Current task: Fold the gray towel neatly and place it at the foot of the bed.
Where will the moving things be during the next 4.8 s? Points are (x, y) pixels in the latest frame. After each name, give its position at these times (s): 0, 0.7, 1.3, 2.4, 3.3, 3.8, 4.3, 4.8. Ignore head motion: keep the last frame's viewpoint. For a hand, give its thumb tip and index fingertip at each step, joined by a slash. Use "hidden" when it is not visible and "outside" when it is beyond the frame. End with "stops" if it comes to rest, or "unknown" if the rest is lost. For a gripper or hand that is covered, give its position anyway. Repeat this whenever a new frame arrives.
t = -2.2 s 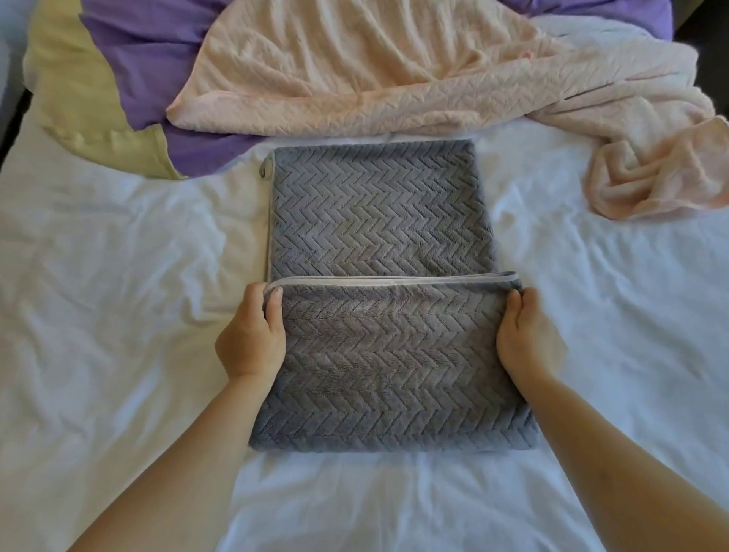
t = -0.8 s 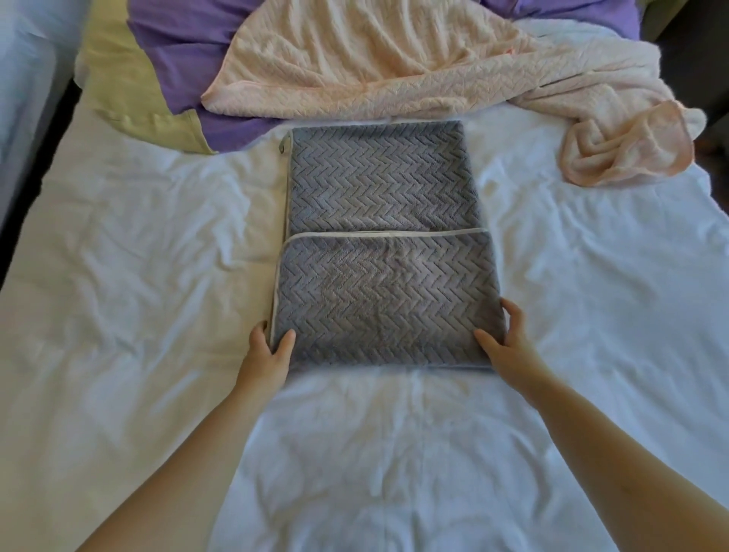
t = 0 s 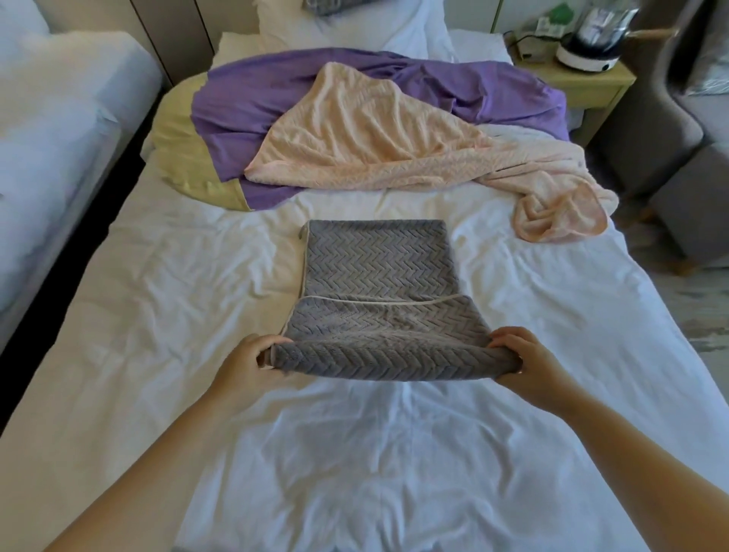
gray towel: (385, 307) (388, 275) (383, 281) (383, 270) (406, 277) (601, 375) (632, 412) (641, 401)
left hand: (292, 372)/(295, 344) (302, 240)/(298, 244) (308, 237)/(307, 252) (375, 283)/(369, 262) (341, 265)/(328, 277) (528, 307)/(512, 301) (585, 327)/(561, 308) (640, 372)/(650, 347)
right hand: (495, 377)/(487, 353) (471, 243)/(471, 257) (449, 235)/(452, 246) (398, 273)/(403, 252) (463, 284)/(480, 287) (687, 456)/(689, 458) (678, 494)/(697, 519) (690, 455)/outside

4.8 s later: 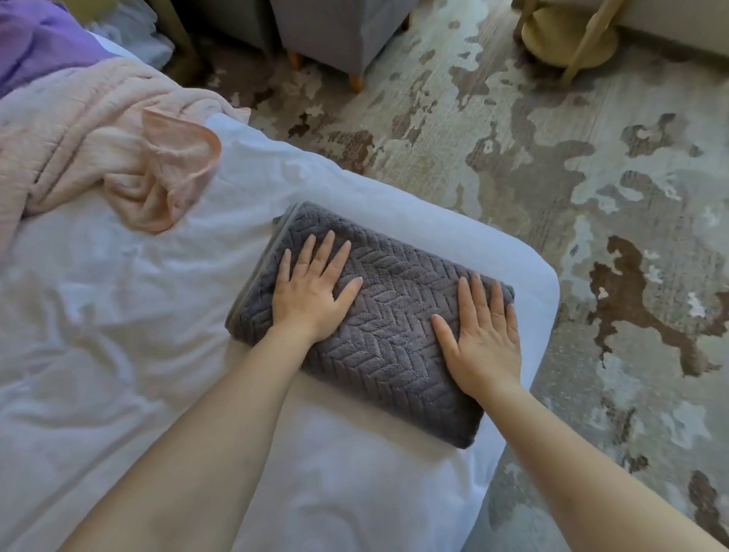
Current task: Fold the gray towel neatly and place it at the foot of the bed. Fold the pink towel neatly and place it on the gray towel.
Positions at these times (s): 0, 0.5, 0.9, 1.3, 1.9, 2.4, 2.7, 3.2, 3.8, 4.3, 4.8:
pink towel: (85, 142) (85, 142) (85, 142) (85, 142) outside outside hidden hidden hidden hidden hidden
left hand: (355, 278)/(345, 240) (262, 280)/(244, 255) (89, 410)/(76, 395) (68, 373)/(31, 357) (98, 368)/(66, 350) (63, 367)/(31, 356) outside unknown
right hand: (439, 316)/(466, 277) (441, 315)/(452, 282) (304, 308)/(299, 296) (183, 292)/(183, 275) (159, 212)/(157, 199) (111, 272)/(115, 285) outside unknown

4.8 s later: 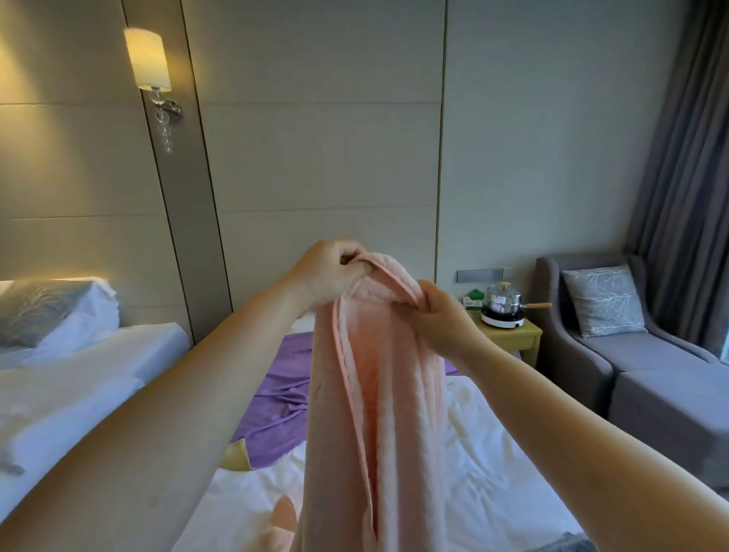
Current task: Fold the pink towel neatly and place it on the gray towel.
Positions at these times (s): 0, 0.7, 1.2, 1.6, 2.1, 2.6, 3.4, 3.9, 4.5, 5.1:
pink towel: (376, 415) (415, 440) (418, 429) (405, 423) (378, 407) (404, 401) (388, 413) (379, 412) (399, 453) (388, 427)
left hand: (372, 261)/(368, 273) (388, 299)/(379, 317) (404, 272)/(415, 269) (409, 246)/(408, 244) (321, 214)/(322, 212) (342, 232)/(337, 234) (383, 240)/(372, 247) (371, 236)/(365, 241) (412, 346)/(403, 341) (380, 260)/(378, 263)
right hand: (400, 304)/(401, 303) (440, 298)/(440, 296) (445, 309)/(441, 296) (408, 325)/(422, 332) (436, 331)/(429, 338) (435, 328)/(412, 313) (419, 345)/(407, 353) (404, 350)/(405, 345) (402, 344)/(398, 343) (436, 360)/(436, 341)

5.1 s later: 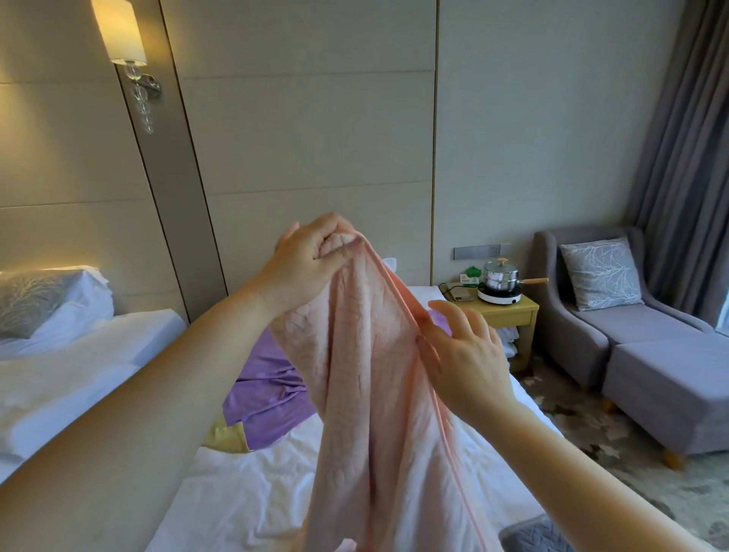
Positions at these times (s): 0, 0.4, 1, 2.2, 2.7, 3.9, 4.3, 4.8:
pink towel: (376, 410) (347, 408) (369, 461) (345, 418) (353, 439) (376, 470) (367, 477) (366, 475)
left hand: (359, 237)/(357, 240) (310, 231)/(309, 231) (385, 321)/(379, 339) (330, 245)/(337, 257) (305, 319)/(293, 313) (401, 370)/(389, 351) (376, 363)/(374, 367) (386, 354)/(375, 350)
right hand: (423, 341)/(423, 321) (394, 341)/(384, 347) (395, 341)/(385, 344) (391, 407)/(401, 404) (407, 341)/(406, 337) (404, 362)/(385, 359) (396, 365)/(383, 352) (388, 355)/(384, 350)

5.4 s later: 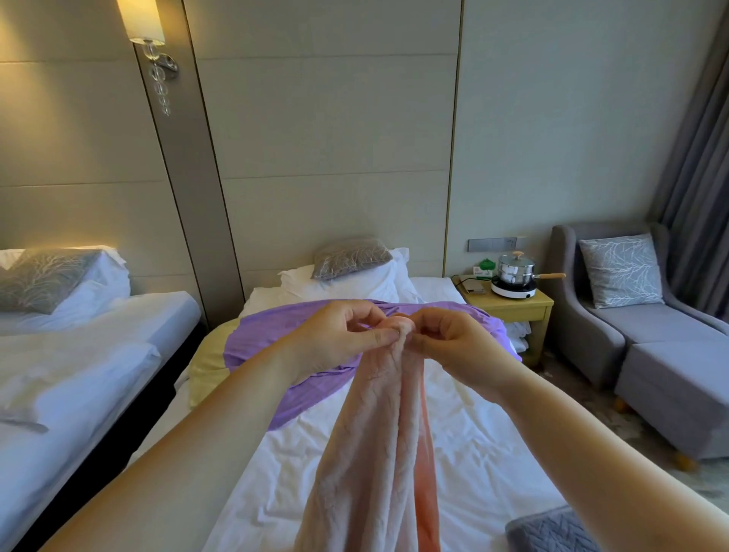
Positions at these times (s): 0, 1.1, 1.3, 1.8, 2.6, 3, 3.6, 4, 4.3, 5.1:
pink towel: (374, 450) (377, 409) (403, 449) (389, 431) (346, 413) (340, 419) (357, 447) (377, 469) (385, 445) (365, 434)
left hand: (403, 332)/(397, 334) (293, 266)/(314, 261) (419, 326)/(412, 333) (368, 262)/(364, 268) (331, 242)/(347, 238) (313, 240)/(328, 234) (350, 328)/(337, 287) (399, 356)/(399, 352) (380, 318)/(386, 316) (347, 311)/(338, 308)
right hand: (400, 336)/(391, 336) (407, 289)/(408, 299) (394, 310)/(394, 319) (426, 386)/(432, 378) (395, 382)/(392, 377) (397, 365)/(388, 356) (394, 347)/(404, 355) (416, 394)/(418, 380) (444, 403)/(451, 393) (487, 367)/(482, 362)

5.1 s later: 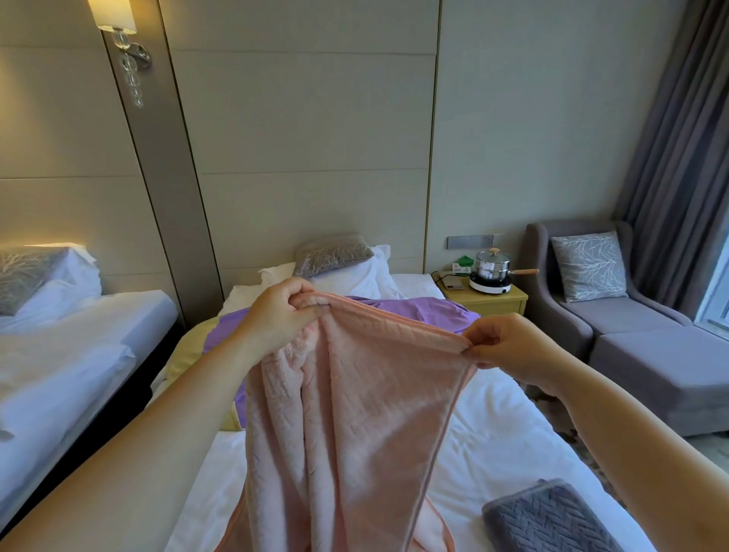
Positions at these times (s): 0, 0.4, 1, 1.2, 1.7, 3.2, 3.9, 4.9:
pink towel: (347, 421) (363, 428) (358, 420) (361, 419) (367, 475) (347, 403) (321, 393) (337, 355)
left hand: (328, 304)/(320, 301) (330, 325)/(289, 335) (325, 315)/(274, 336) (327, 323)/(279, 336) (273, 376)/(270, 387) (307, 288)/(325, 283) (245, 260)/(263, 254) (213, 260)/(226, 252)
right hand: (462, 354)/(457, 349) (474, 315)/(469, 319) (442, 320)/(456, 323) (445, 311)/(459, 302) (447, 353)/(447, 360) (366, 325)/(375, 327) (439, 374)/(440, 368) (448, 239)/(438, 232)

